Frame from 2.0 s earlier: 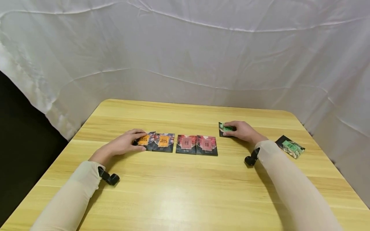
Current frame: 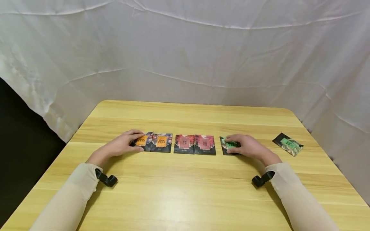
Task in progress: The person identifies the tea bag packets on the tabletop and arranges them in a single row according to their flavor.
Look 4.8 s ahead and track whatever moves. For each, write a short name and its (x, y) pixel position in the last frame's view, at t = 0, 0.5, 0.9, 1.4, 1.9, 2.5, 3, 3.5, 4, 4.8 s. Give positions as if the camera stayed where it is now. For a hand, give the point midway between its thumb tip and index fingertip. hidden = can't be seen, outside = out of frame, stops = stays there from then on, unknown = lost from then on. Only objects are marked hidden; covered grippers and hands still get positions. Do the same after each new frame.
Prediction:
green tea bag packet: (288, 144) (288, 144) (288, 144) (288, 144) (288, 144) (288, 145) (287, 142) (282, 143) (272, 145) (271, 143)
right hand: (226, 146) (225, 146) (230, 141) (253, 136) (276, 134) (282, 138) (280, 138) (273, 140) (264, 140) (266, 139)

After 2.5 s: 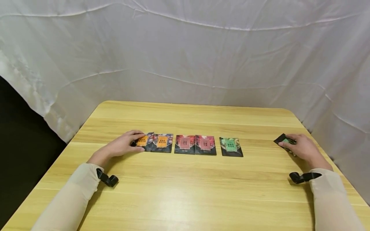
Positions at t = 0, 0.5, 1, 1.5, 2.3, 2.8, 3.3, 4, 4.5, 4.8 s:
green tea bag packet: (288, 145) (287, 142) (282, 143) (273, 145) (271, 144) (265, 143) (261, 144) (257, 147) (253, 148) (251, 148)
right hand: (283, 138) (280, 138) (273, 141) (264, 141) (266, 139) (259, 140) (254, 142) (250, 147) unknown

